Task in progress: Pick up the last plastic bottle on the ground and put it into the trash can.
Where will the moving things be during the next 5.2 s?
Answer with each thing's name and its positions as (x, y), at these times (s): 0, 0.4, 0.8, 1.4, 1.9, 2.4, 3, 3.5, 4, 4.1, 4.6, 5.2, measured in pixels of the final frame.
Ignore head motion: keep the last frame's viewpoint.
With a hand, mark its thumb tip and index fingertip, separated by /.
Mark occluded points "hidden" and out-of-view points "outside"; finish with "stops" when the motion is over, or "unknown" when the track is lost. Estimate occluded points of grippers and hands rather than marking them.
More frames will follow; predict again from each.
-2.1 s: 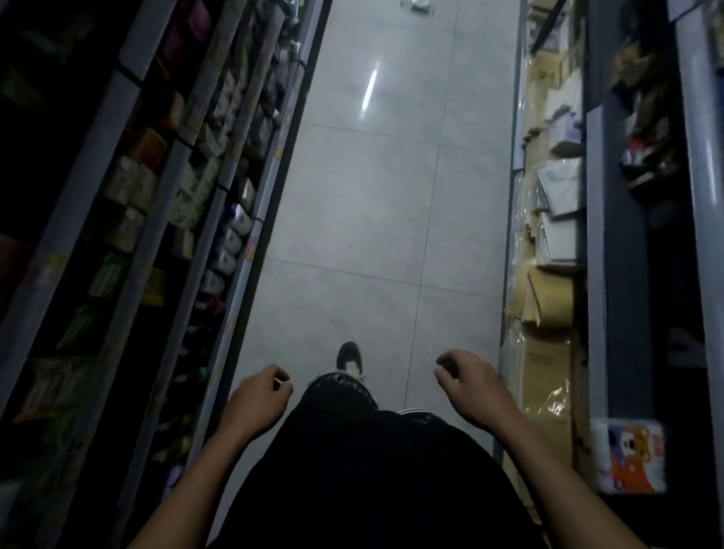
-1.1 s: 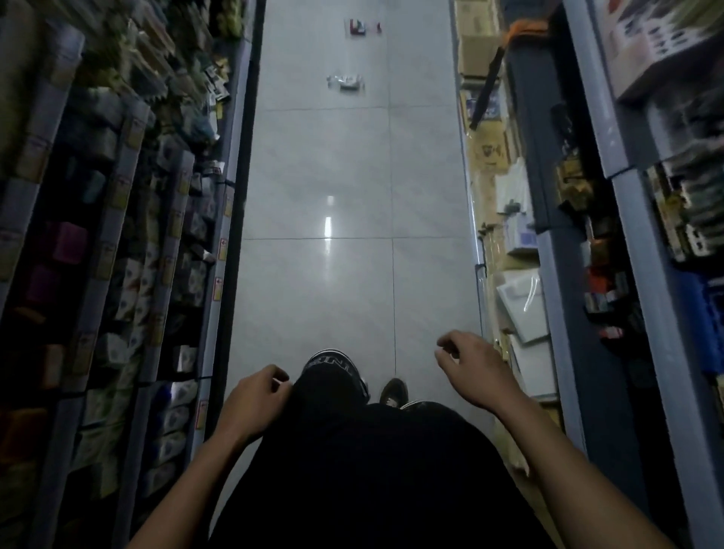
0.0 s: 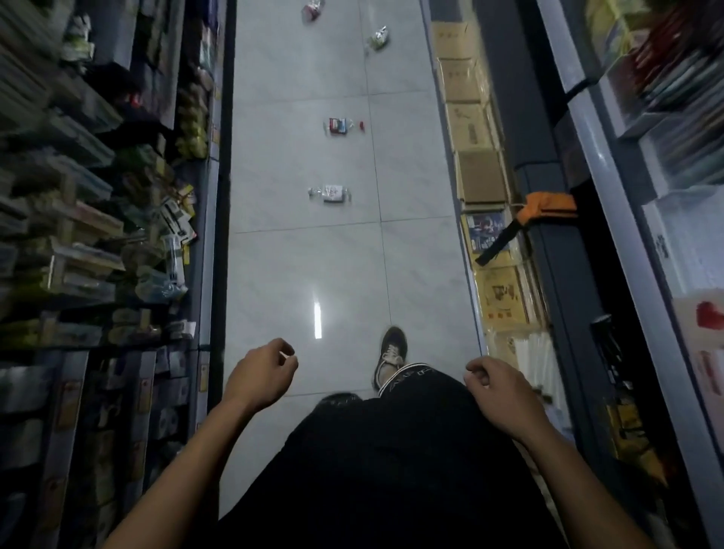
clear bottle with white cap and white label: (330, 194) (330, 194) (330, 194) (330, 194) (330, 194) (330, 194) (330, 194) (330, 194) (332, 171) (331, 158) (317, 72) (350, 52)
clear bottle with red cap and red label: (340, 126) (340, 126) (340, 126) (340, 126) (340, 126) (340, 126) (340, 126) (340, 126) (337, 118) (335, 109) (312, 25) outside
left hand: (293, 355)/(292, 351) (286, 263)/(288, 266) (270, 152)/(272, 158) (306, 9)/(306, 19) outside/(325, 8) (300, 8)/(303, 13) (324, 107)/(324, 111) (335, 178)/(323, 194) (340, 160)/(334, 173) (341, 145)/(335, 158) (327, 50)/(319, 77) (357, 20)/(359, 56)
right hand: (468, 376)/(467, 371) (428, 200)/(427, 202) (393, 100)/(395, 107) (424, 13)/(423, 17) outside outside (338, 71)/(338, 75) (348, 131)/(339, 118) (350, 120)/(338, 113) (348, 110)/(337, 105) (331, 10)/(310, 23) outside

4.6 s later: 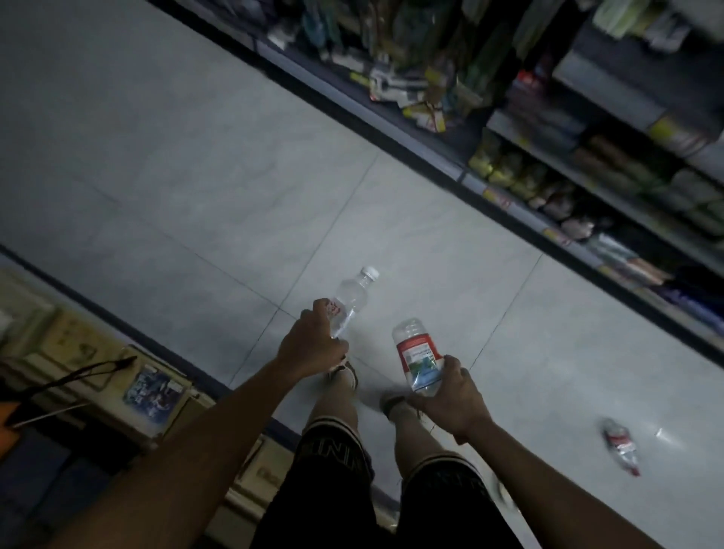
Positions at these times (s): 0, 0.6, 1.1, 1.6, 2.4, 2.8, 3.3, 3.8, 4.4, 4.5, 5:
clear bottle with white cap and white label: (338, 311) (182, 318) (68, 201) outside outside outside outside outside outside outside outside
clear bottle with red cap and red label: (420, 360) (335, 304) (238, 147) outside outside outside outside outside outside outside outside
left hand: (344, 344)/(328, 308) (163, 367)/(158, 334) (25, 212)/(5, 196) outside outside outside outside outside outside outside outside
right hand: (402, 401)/(438, 366) (294, 374)/(354, 311) (184, 174)/(244, 126) outside outside outside outside outside outside outside outside

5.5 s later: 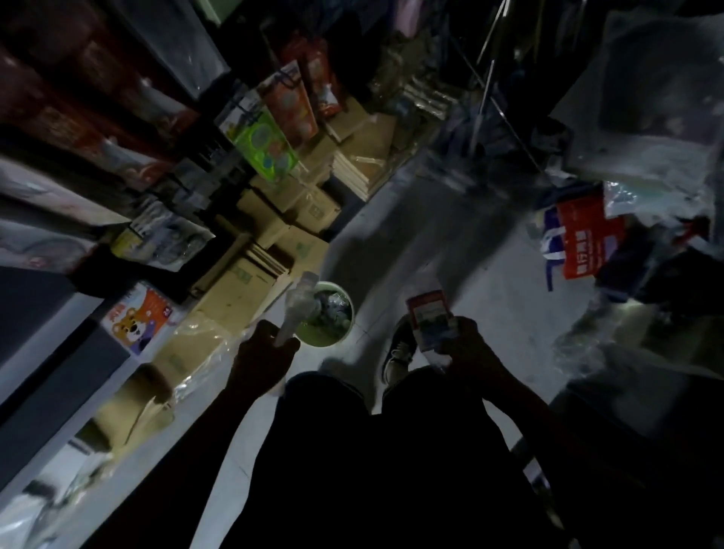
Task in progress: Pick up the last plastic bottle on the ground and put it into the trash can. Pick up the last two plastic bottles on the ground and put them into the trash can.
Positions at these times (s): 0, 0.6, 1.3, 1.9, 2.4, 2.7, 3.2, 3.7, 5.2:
clear bottle with white cap and white label: (293, 315) (309, 345) (315, 325) (315, 325) (315, 325) (315, 325) (315, 325) (315, 325) hidden
clear bottle with red cap and red label: (431, 320) (356, 322) (322, 306) (322, 306) (322, 306) (322, 306) (322, 306) (322, 306) hidden
left hand: (298, 340)/(279, 342) (307, 319)/(301, 337) (277, 361)/(276, 362) (217, 423)/(213, 422) (344, 518)/(346, 519) outside outside outside outside
right hand: (422, 347)/(435, 332) (334, 314)/(356, 308) (331, 358)/(343, 354) (285, 344)/(304, 332) (298, 385)/(296, 373) (311, 430)/(310, 415) (310, 452)/(308, 438) outside/(240, 548) outside

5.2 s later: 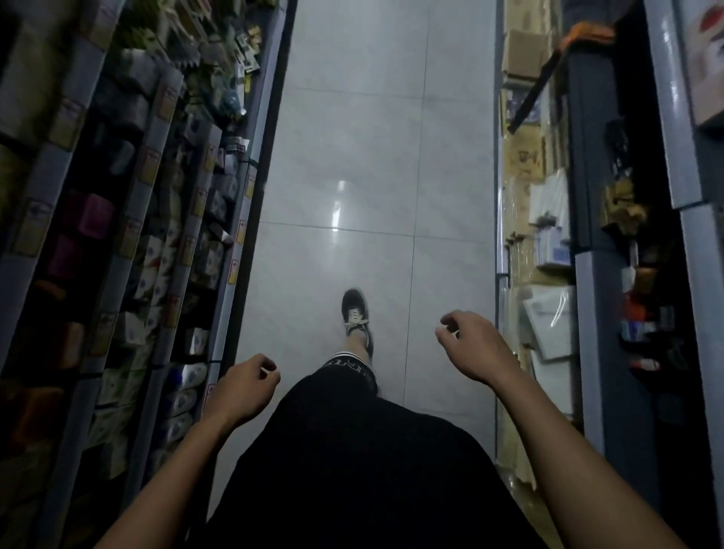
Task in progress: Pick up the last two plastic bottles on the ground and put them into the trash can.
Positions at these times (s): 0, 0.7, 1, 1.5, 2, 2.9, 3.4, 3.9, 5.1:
left hand: (279, 362)/(278, 364) (362, 88)/(359, 97) (381, 36)/(376, 46) outside outside outside outside outside outside
right hand: (438, 321)/(442, 314) (493, 150)/(494, 156) (516, 49)/(514, 59) outside outside outside outside outside outside

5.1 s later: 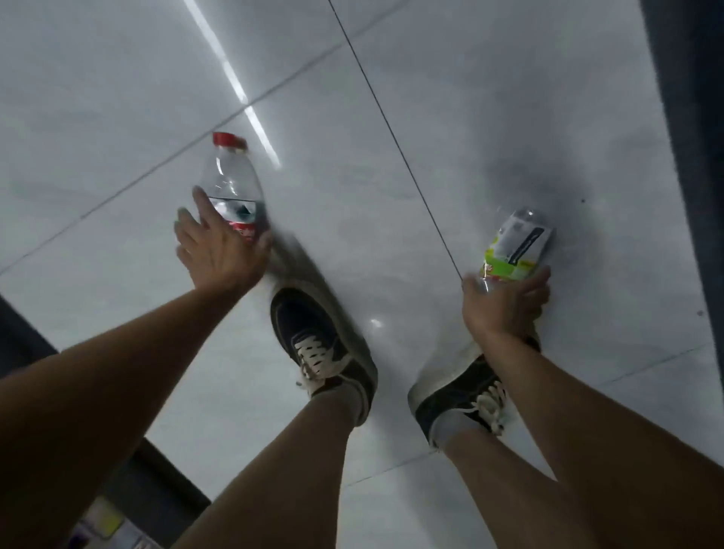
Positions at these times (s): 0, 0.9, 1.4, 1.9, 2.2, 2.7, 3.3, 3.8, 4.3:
clear bottle with red cap and red label: (234, 204) hidden hidden hidden hidden hidden hidden hidden outside
clear bottle with green and white label: (515, 251) outside hidden hidden hidden hidden hidden hidden outside

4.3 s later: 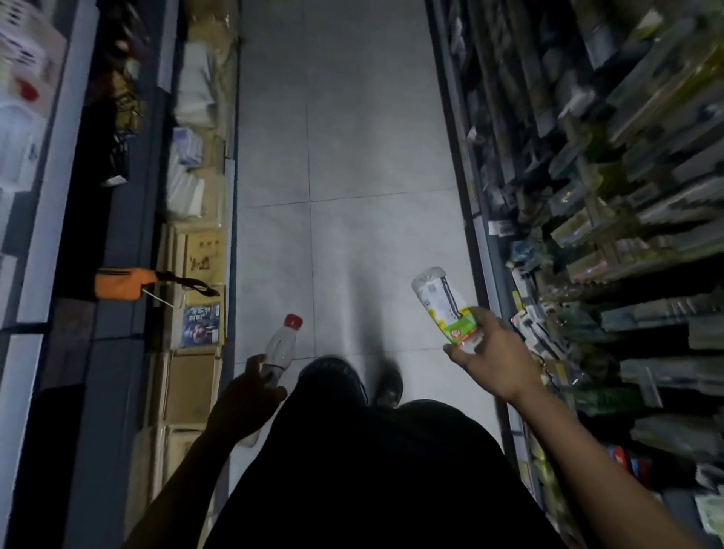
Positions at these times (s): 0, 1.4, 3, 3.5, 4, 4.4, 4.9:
clear bottle with red cap and red label: (274, 363) outside outside outside outside outside outside
clear bottle with green and white label: (446, 309) outside outside outside outside outside outside
left hand: (283, 384)/(265, 354) outside outside outside outside outside outside
right hand: (445, 340)/(466, 304) outside outside unknown

